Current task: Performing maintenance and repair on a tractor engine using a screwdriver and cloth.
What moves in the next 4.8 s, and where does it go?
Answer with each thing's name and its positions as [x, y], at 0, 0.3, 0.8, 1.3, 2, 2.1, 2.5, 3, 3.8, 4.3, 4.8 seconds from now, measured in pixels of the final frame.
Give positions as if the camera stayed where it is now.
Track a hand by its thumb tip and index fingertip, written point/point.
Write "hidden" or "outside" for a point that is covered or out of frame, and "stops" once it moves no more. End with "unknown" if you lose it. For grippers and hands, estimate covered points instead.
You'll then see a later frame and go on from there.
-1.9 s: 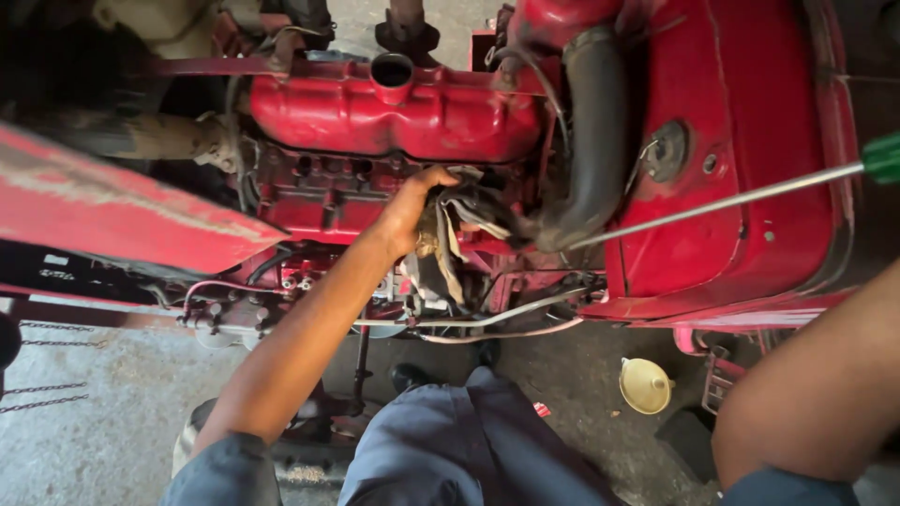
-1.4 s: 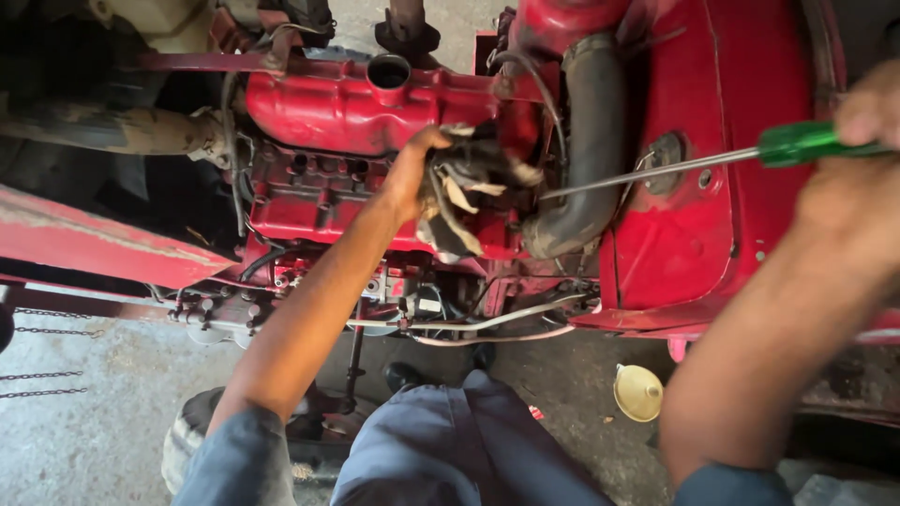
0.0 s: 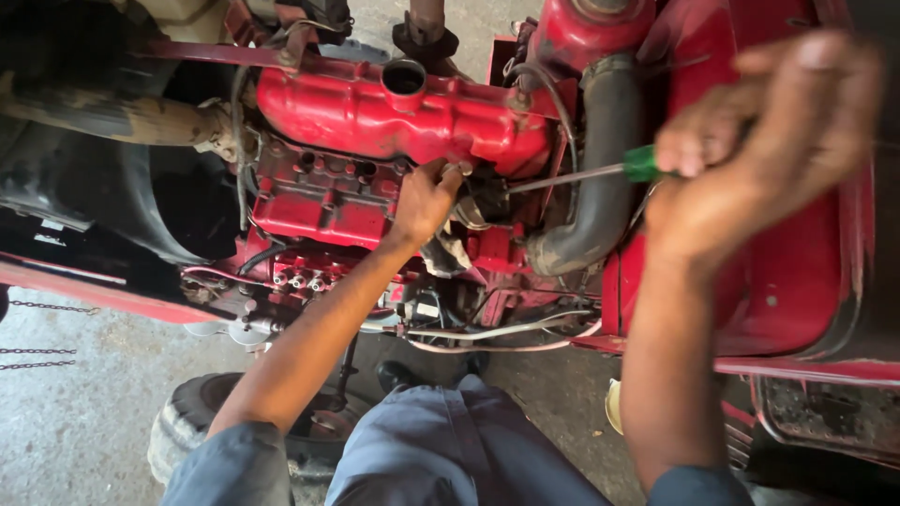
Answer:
dirty grey and beige cloth: [464, 218] [460, 225] [450, 233] [420, 269] [484, 210] [485, 214] [463, 219] [473, 220] [477, 240] stops
long green-handled screwdriver: [607, 170] [547, 173] [508, 185] [519, 187] [535, 189] [543, 196] [561, 161] [507, 157] [529, 163] [527, 143] [523, 146]
left hand: [454, 169]/[455, 178] [462, 181]/[460, 180] [480, 185]/[478, 179] [471, 213]/[470, 197] [486, 206]/[477, 195] [487, 214]/[488, 202] [482, 158]/[487, 158] [468, 171]/[477, 163] [510, 201]/[520, 180] [510, 180]/[505, 172] [484, 230]/[485, 221]
right hand: [832, 62]/[752, 94] [646, 87]/[619, 104] [554, 137]/[531, 138] [489, 183]/[476, 182] [589, 171]/[569, 177] [620, 171]/[601, 182] [646, 101]/[616, 113] [525, 77]/[512, 87] [549, 98]/[537, 103] [539, 64]/[514, 90] [501, 181]/[489, 188]

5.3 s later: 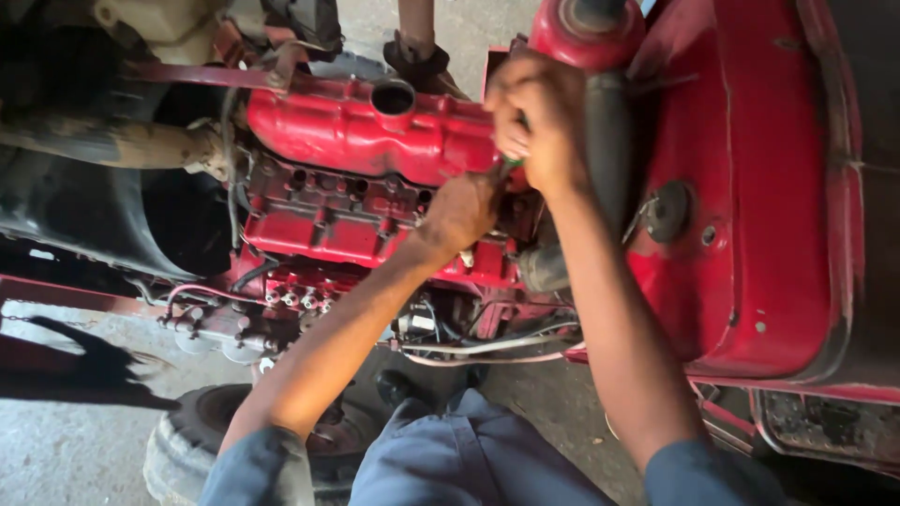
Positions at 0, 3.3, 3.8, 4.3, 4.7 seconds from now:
dirty grey and beige cloth: [472, 250] [797, 321] [614, 256] [462, 258] [394, 271]
long green-handled screwdriver: [508, 164] outside hidden hidden hidden
left hand: [496, 198]/[506, 176] outside [681, 214]/[716, 196] [482, 188]/[509, 166] [408, 252]/[419, 246]
right hand: [522, 83]/[509, 103] outside unknown

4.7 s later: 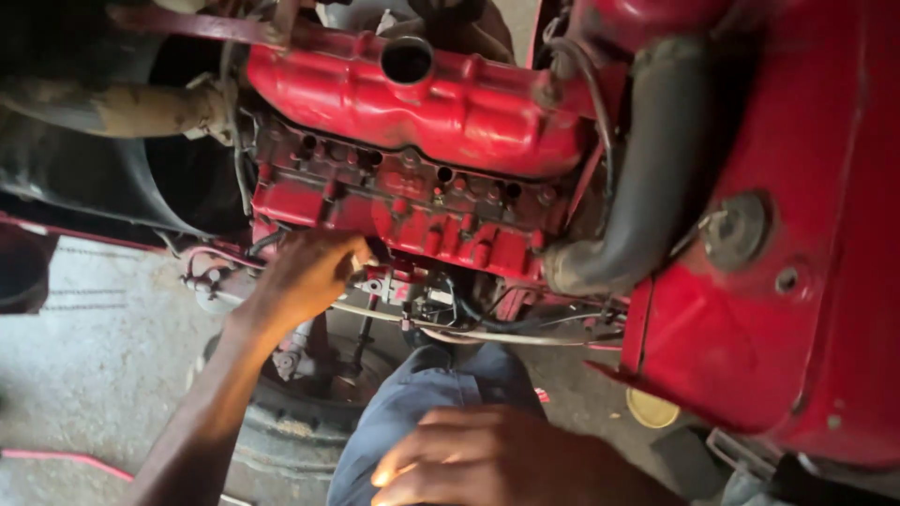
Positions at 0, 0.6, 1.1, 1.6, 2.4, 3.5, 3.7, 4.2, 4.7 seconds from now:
dirty grey and beige cloth: [359, 261] [317, 268] stops
black smartphone: hidden hidden [468, 251] [486, 264] [405, 232] [360, 211] [366, 219] [365, 214] [324, 215]
left hand: [350, 260]/[364, 251] [385, 259]/[403, 257] [426, 249]/[466, 270] [442, 256]/[478, 278] [366, 235]/[403, 236] [314, 217]/[353, 223] [314, 218]/[355, 236] [309, 213]/[353, 219] [268, 222]/[311, 233]
right hand: outside/[400, 502] [456, 356]/[441, 331] [496, 255]/[492, 240] [510, 276]/[507, 265] [429, 240]/[421, 230] [383, 221]/[381, 212] [393, 237]/[394, 227] [390, 237]/[392, 223] [346, 232]/[351, 224]

